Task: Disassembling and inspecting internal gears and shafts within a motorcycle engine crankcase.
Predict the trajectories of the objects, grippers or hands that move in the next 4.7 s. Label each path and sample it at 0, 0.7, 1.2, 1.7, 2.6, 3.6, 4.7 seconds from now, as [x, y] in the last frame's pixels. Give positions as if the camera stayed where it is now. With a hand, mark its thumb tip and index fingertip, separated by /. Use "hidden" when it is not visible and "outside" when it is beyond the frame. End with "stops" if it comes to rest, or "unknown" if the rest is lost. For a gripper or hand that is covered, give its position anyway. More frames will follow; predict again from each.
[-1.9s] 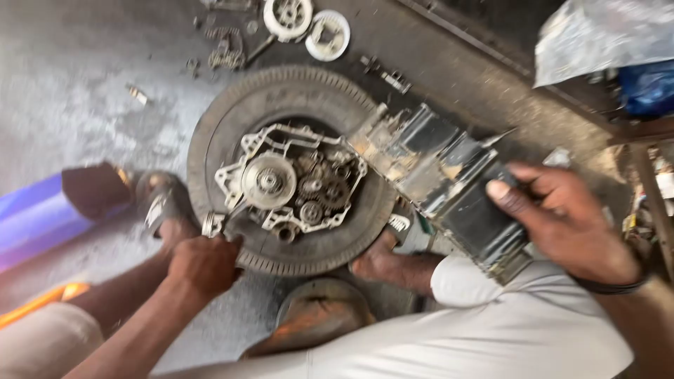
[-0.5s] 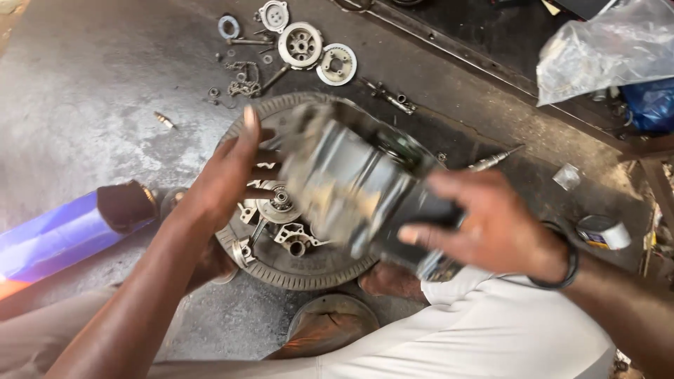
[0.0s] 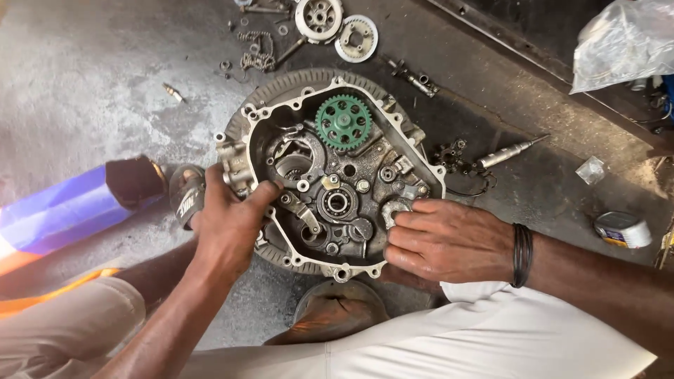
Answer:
crankcase half with green gear: [332, 179] [324, 172] [324, 194] [329, 182] [325, 181] [324, 184] [316, 170]
left hand: [275, 188]/[231, 166] [269, 208]/[219, 182] [290, 225]/[254, 218] [295, 221]/[258, 214] [294, 218]/[255, 209] [297, 228]/[255, 226] [280, 210]/[240, 208]
right hand: [405, 256]/[404, 250] [411, 187]/[415, 127] [386, 180]/[380, 154] [392, 169]/[383, 146] [385, 161]/[376, 137] [380, 156]/[369, 136] [378, 141]/[371, 126]

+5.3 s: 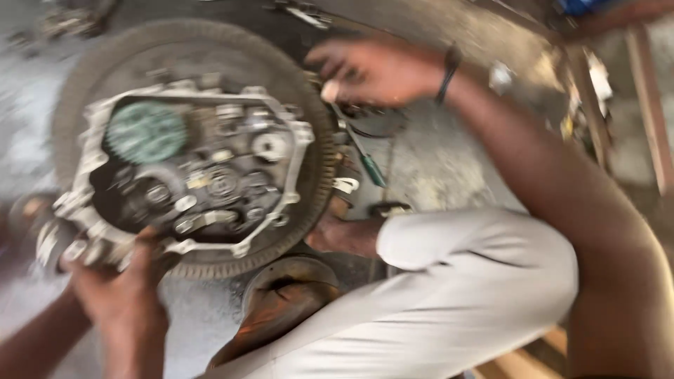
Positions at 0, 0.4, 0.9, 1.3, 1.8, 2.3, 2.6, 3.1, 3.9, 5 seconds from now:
crankcase half with green gear: [190, 174] [163, 184] [211, 151] [223, 152] [224, 164] [214, 166] stops
short metal hammer: [390, 208] [390, 208] [387, 191] [385, 173] [381, 141] [357, 180] [353, 178] [358, 208] [309, 237] [275, 51]
left hand: [153, 236]/[101, 220] [107, 244]/[107, 229] [176, 212]/[124, 206] [187, 216]/[130, 219] [192, 229]/[130, 230] [191, 230]/[121, 236] [183, 235]/[118, 238] [188, 231]/[119, 240] [186, 232]/[125, 241] [187, 235]/[113, 254]
right hand: [344, 90]/[327, 58] [462, 191]/[456, 189] [363, 199]/[362, 193] [351, 181]/[352, 175] [375, 199]/[383, 191] [354, 208]/[342, 179] [353, 208]/[349, 188] [355, 217]/[339, 198] [313, 259]/[293, 230] [273, 95]/[288, 80]

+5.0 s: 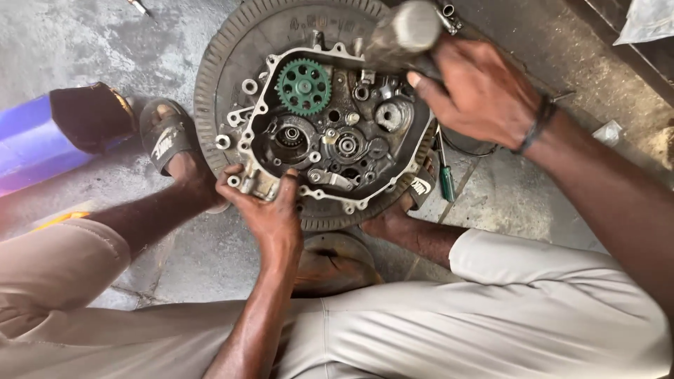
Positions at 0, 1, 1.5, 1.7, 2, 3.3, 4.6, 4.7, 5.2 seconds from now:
short metal hammer: [409, 44] [445, 158] [461, 102] [460, 93] [468, 101] [455, 103] [380, 215] [376, 213] [432, 140]
left hand: [290, 181]/[226, 175] [288, 175]/[234, 166] [291, 173]/[235, 163] [286, 172]/[232, 155] [285, 166]/[230, 140] [258, 152]/[236, 136] [245, 153]/[235, 143] [249, 153]/[238, 143] [246, 151]/[230, 142]
right hand: [424, 81]/[440, 72] [452, 177]/[450, 155] [464, 129]/[471, 120] [466, 124]/[475, 125] [469, 132]/[480, 128] [461, 128]/[473, 130] [385, 236]/[387, 196] [386, 236]/[389, 193] [431, 167]/[441, 157]

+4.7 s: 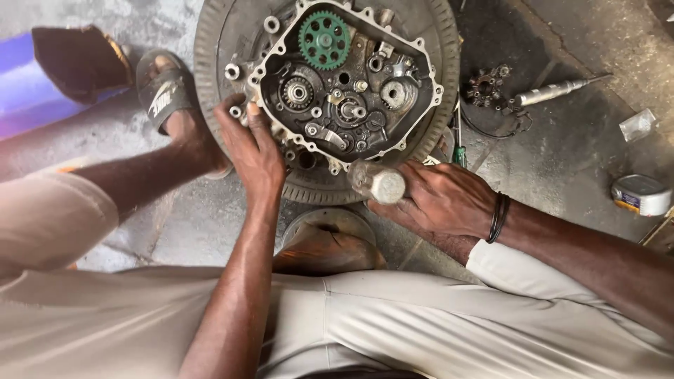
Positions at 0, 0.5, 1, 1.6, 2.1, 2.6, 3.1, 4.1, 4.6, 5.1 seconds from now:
crankcase half with green gear: [342, 89] [333, 86] [335, 81] [353, 85] [318, 120] [316, 141] [312, 129] [347, 66] stops
short metal hammer: [381, 184] [448, 111] [469, 76] [545, 102] [502, 174] [493, 179] [498, 174] [494, 146] stops
left hand: [251, 106]/[240, 95] [249, 103]/[231, 93] [250, 105]/[231, 94] [265, 114]/[236, 96] [247, 137]/[227, 125] [235, 154]/[226, 142] [233, 155]/[225, 129] [322, 144]/[311, 48] unknown
right hand: [390, 208]/[397, 164] [445, 139]/[456, 131] [469, 100]/[476, 88] [543, 130]/[556, 112] [501, 189]/[513, 178] [486, 188]/[501, 182] [493, 187]/[507, 181] [545, 85]/[541, 75] outside outside

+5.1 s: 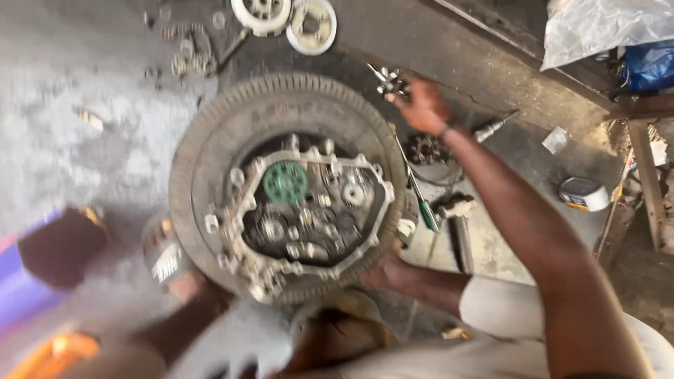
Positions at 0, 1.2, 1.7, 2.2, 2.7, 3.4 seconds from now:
metal shaft with gear: [392, 83] [396, 210] [377, 209] [474, 186] [452, 226] hidden
left hand: [245, 346]/[252, 308] [286, 207]/[298, 153] [287, 200]/[307, 150] [308, 207]/[335, 159] [438, 268]/[455, 239] [304, 195]/[293, 216]
right hand: [392, 98]/[401, 81] [412, 209]/[420, 200] [386, 212]/[391, 202] [518, 174]/[502, 180] [478, 187]/[469, 188] [472, 372]/[457, 315]

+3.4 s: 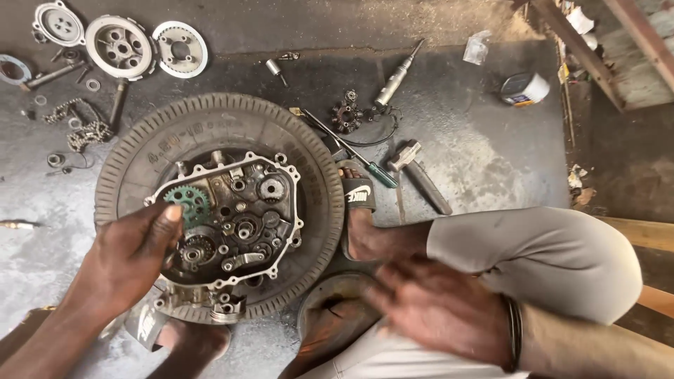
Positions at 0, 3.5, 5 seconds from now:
metal shaft with gear: hidden [314, 243] [330, 332]
left hand: [173, 219]/[176, 241] [60, 52]/[69, 36] outside
right hand: [389, 334]/[367, 282] [341, 285]/[334, 250] [342, 357]/[321, 327]

